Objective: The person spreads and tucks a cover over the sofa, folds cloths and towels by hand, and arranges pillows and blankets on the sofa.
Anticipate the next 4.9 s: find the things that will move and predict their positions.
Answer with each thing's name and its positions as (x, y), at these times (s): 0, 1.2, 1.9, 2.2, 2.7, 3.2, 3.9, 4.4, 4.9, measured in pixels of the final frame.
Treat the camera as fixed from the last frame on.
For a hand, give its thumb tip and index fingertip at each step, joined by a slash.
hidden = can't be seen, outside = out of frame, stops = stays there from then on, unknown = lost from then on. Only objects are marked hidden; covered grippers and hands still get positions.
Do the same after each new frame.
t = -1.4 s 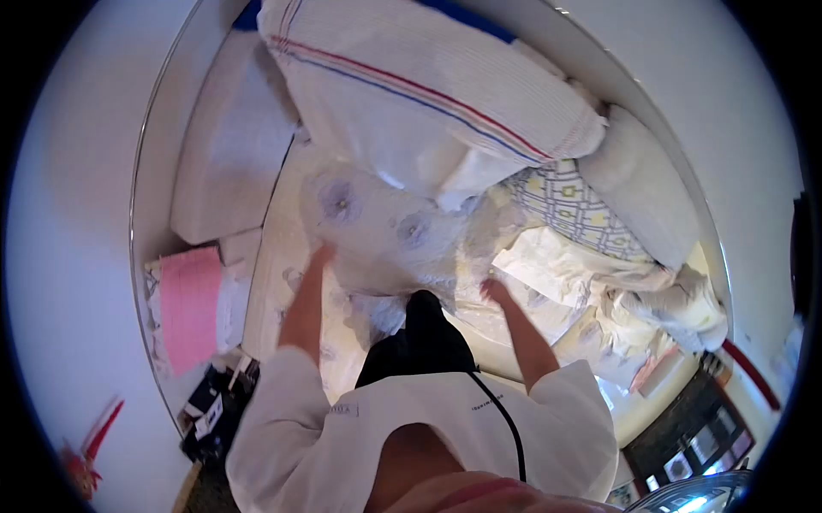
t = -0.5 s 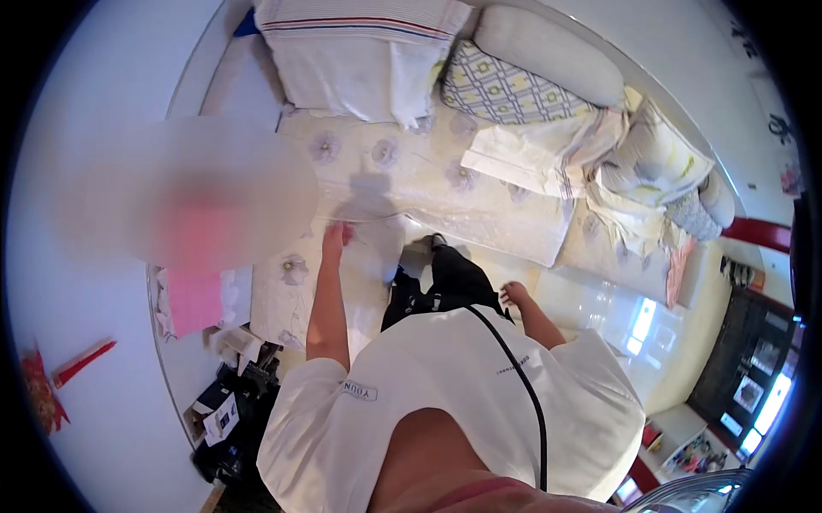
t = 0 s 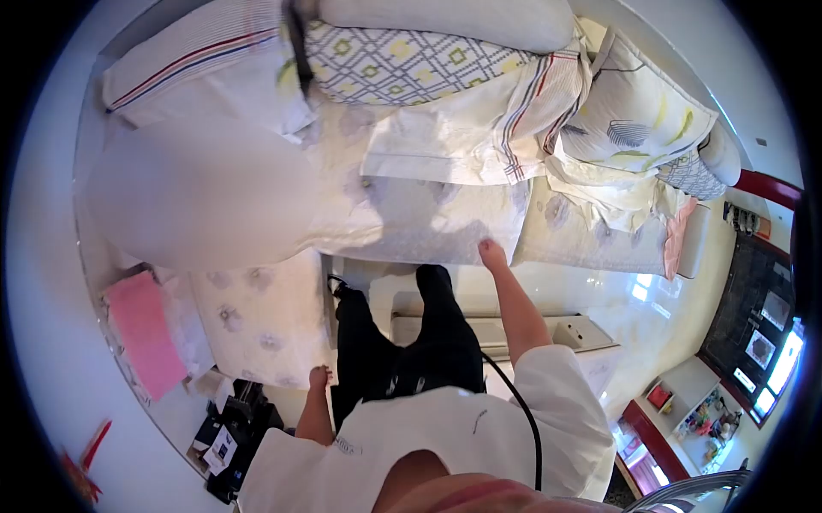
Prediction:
white sofa cover cloth: (437, 139) (437, 139) (464, 155) (478, 158) (472, 156) (454, 158) (476, 154) (490, 185) (637, 198)
white towel with red and blue stripes: (539, 109) (552, 114) (559, 217) (596, 222) (580, 213) stops
left hand: (325, 362)/(328, 367) (406, 162)/(404, 165) (423, 174)/(425, 155) (418, 165)/(417, 148) (427, 139)/(426, 144) (364, 114)/(369, 117) (488, 200)/(487, 176) (492, 193)/(485, 189) (665, 293)/(718, 217)
right hand: (476, 247)/(480, 246) (559, 124)/(554, 127) (584, 223)/(578, 227) (631, 251)/(625, 252) (497, 182)/(502, 171) (500, 177)/(504, 175) (507, 174)/(504, 167) (531, 221)/(542, 187) (702, 146)/(684, 162)

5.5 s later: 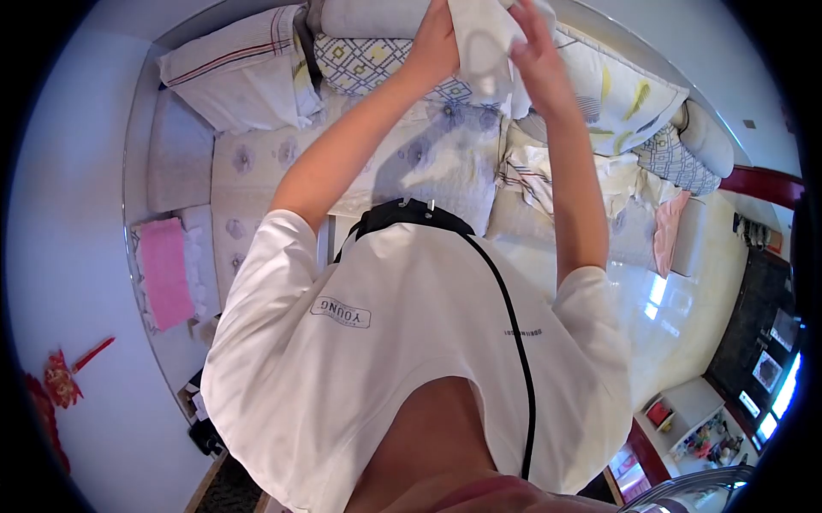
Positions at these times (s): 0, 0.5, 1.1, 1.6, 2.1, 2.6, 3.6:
white sofa cover cloth: (485, 49) (475, 71) (440, 78) (438, 48) (437, 27) (443, 24) (504, 115)
left hand: (482, 22)/(482, 7) (477, 17)/(484, 6) outside unknown
right hand: (516, 38)/(522, 8) outside (513, 14)/(517, 7) unknown

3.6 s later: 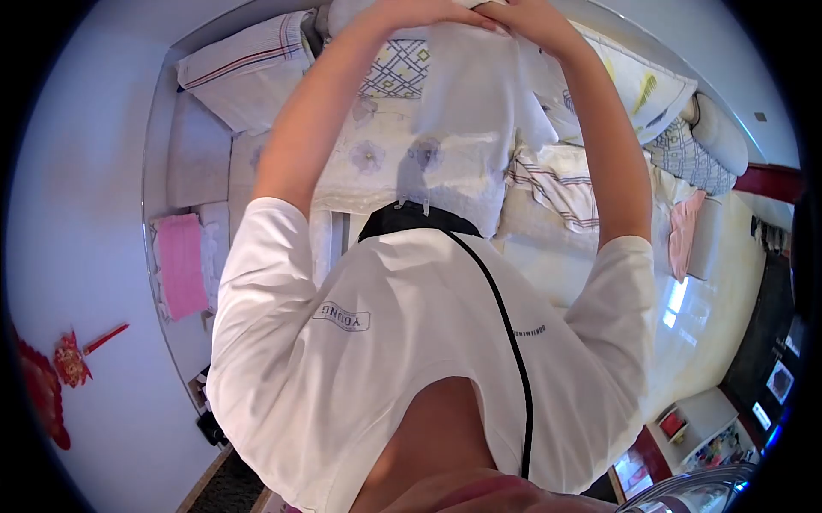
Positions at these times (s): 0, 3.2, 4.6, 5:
white sofa cover cloth: (475, 96) hidden (381, 80) (389, 37)

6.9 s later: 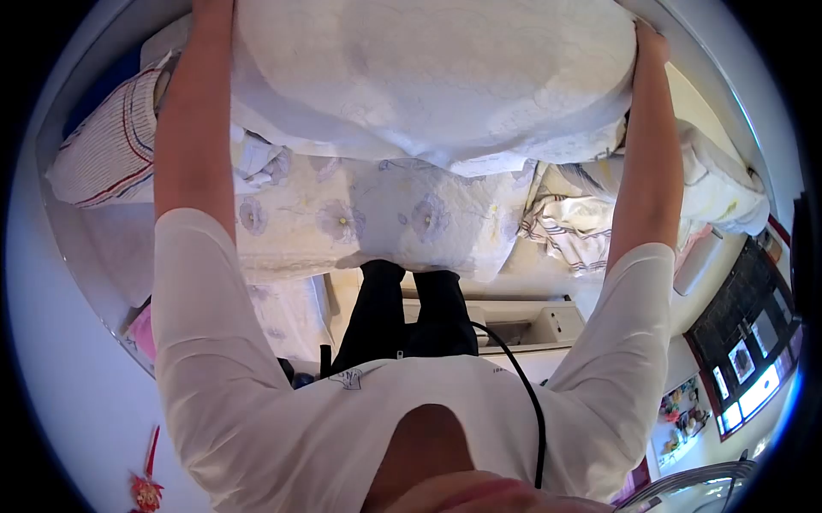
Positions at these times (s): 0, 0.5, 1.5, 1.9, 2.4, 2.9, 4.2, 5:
white sofa cover cloth: (430, 77) (426, 91) (422, 92) (413, 95) (418, 94) (424, 94) (417, 92) (404, 87)
left hand: outside (236, 38)/(218, 26) (338, 114)/(328, 96) (284, 113)/(270, 97) (267, 101)/(251, 90) (267, 91)/(243, 82) (305, 137)/(304, 133) (274, 135)/(280, 134)
right hand: (644, 23)/(653, 34) (621, 95)/(637, 84) (535, 132)/(548, 114) (554, 134)/(558, 119) (573, 126)/(579, 114) (589, 117)/(599, 112) (555, 162)/(548, 154) (553, 156)/(552, 156)

